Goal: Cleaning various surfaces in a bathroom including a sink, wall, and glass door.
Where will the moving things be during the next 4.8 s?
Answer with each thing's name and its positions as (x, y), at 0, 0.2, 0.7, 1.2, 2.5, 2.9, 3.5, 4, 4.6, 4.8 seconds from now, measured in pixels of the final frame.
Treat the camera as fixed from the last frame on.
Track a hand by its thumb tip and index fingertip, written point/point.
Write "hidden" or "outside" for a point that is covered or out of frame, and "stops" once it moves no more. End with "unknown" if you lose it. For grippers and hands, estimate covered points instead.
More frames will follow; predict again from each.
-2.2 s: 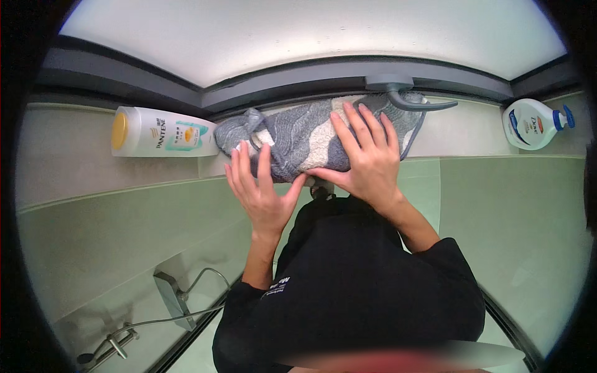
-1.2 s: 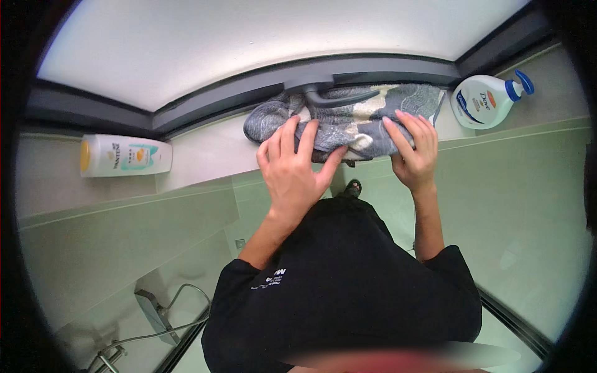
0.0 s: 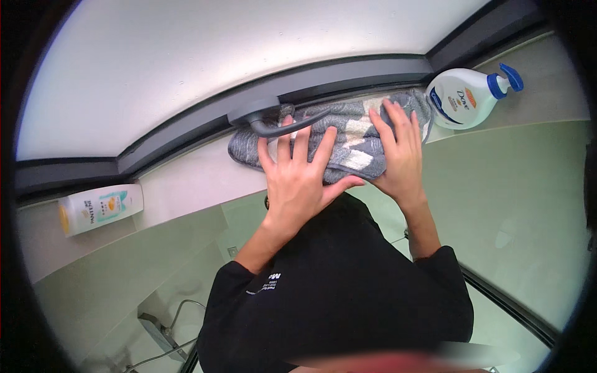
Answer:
gray and white patterned towel: (334, 140) (321, 141) (232, 166) (315, 138) (319, 138) (259, 167) (282, 155) (262, 158) (308, 144) (327, 138)
left hand: (348, 178)/(331, 133) (330, 178)/(313, 137) (227, 194)/(186, 163) (318, 160)/(276, 129) (303, 186)/(275, 143) (239, 193)/(211, 166) (264, 199)/(236, 170) (233, 194)/(207, 171) (301, 193)/(272, 154) (325, 188)/(298, 147)
right hand: (354, 163)/(374, 110) (337, 167)/(356, 113) (235, 199)/(249, 137) (332, 163)/(348, 109) (354, 146)/(366, 107) (300, 182)/(304, 128) (340, 155)/(341, 116) (312, 173)/(316, 124) (370, 153)/(365, 109) (394, 149)/(395, 109)

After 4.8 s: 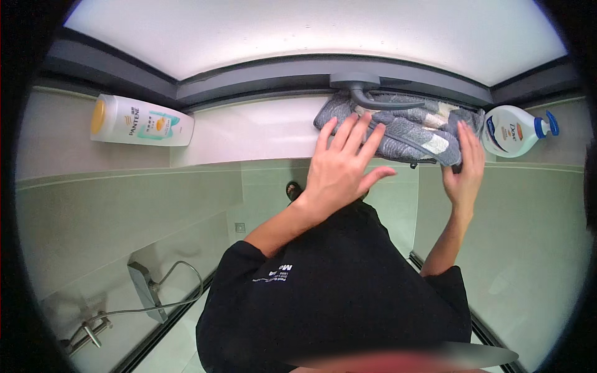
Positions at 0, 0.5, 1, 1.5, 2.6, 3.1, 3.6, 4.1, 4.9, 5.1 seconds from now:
gray and white patterned towel: (399, 129) (287, 126) (396, 124) (319, 125) (366, 125) (295, 128) (367, 123) (335, 119) (304, 122) (310, 127)
left hand: (389, 171)/(378, 126) (252, 147)/(232, 131) (393, 163)/(393, 127) (293, 158)/(292, 133) (348, 151)/(319, 110) (306, 168)/(278, 114) (382, 150)/(371, 111) (327, 144)/(318, 110) (297, 146)/(288, 106) (308, 149)/(300, 107)
right hand: (447, 158)/(458, 123) (324, 159)/(315, 116) (456, 155)/(462, 127) (312, 157)/(351, 111) (375, 143)/(435, 105) (336, 152)/(354, 108) (399, 134)/(426, 100) (332, 149)/(362, 104) (312, 155)/(329, 111) (322, 157)/(342, 112)

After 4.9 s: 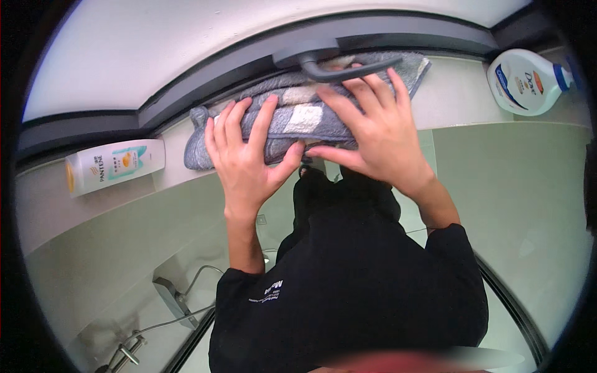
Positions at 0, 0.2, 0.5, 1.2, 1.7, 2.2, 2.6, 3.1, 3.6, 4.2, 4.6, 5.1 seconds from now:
gray and white patterned towel: (298, 114) (307, 118) (346, 105) (268, 126) (255, 127) (235, 135) (229, 134) (297, 116) (382, 101) (291, 114) (302, 116) (282, 114)
left hand: (297, 145)/(273, 100) (311, 145)/(289, 98) (358, 135)/(338, 86) (255, 167)/(228, 126) (244, 147)/(210, 116) (227, 153)/(193, 126) (223, 146)/(190, 126) (317, 135)/(271, 94) (413, 139)/(378, 83) (239, 230)/(192, 168) (126, 348)/(77, 310) (107, 336)/(109, 285)
right hand: (318, 152)/(326, 93) (331, 151)/(343, 90) (374, 142)/(394, 80) (287, 164)/(289, 102) (277, 171)/(268, 113) (261, 177)/(243, 120) (255, 171)/(236, 118) (343, 152)/(336, 99) (423, 144)/(440, 87) (332, 127)/(351, 78) (338, 130)/(358, 84) (302, 142)/(328, 89)

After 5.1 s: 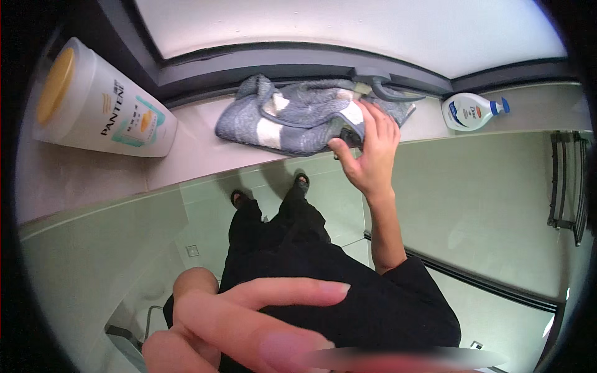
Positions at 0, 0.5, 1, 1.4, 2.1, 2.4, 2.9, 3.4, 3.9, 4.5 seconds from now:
gray and white patterned towel: (310, 116) (307, 119) (322, 116) (369, 115) (351, 116) (382, 119) (310, 123) (382, 120) (276, 124) (363, 114)
left hand: outside/(247, 324) outside (330, 151)/(315, 117) (359, 142)/(354, 109) (338, 158)/(330, 123) (345, 147)/(330, 111) (284, 157)/(249, 123) (391, 150)/(381, 107) (269, 164)/(232, 114) (379, 140)/(349, 105)
right hand: (325, 142)/(356, 103) (313, 151)/(334, 99) (339, 147)/(344, 107) (388, 147)/(409, 105) (363, 147)/(376, 109) (398, 147)/(417, 110) (318, 155)/(326, 115) (395, 143)/(415, 111) (281, 159)/(297, 104) (380, 139)/(393, 107)

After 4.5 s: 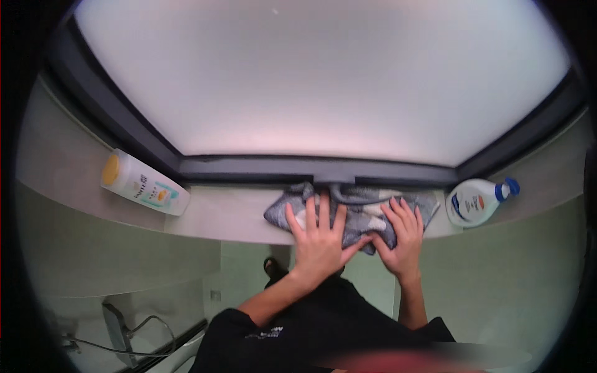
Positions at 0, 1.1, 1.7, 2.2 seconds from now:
gray and white patterned towel: (353, 214) (349, 214) (379, 215) (381, 207)
left hand: (365, 239)/(339, 206) (347, 234)/(325, 201) (366, 233)/(342, 209) (377, 221)/(351, 197)
right hand: (368, 238)/(383, 207) (360, 235)/(376, 206) (386, 235)/(402, 208) (388, 225)/(404, 201)

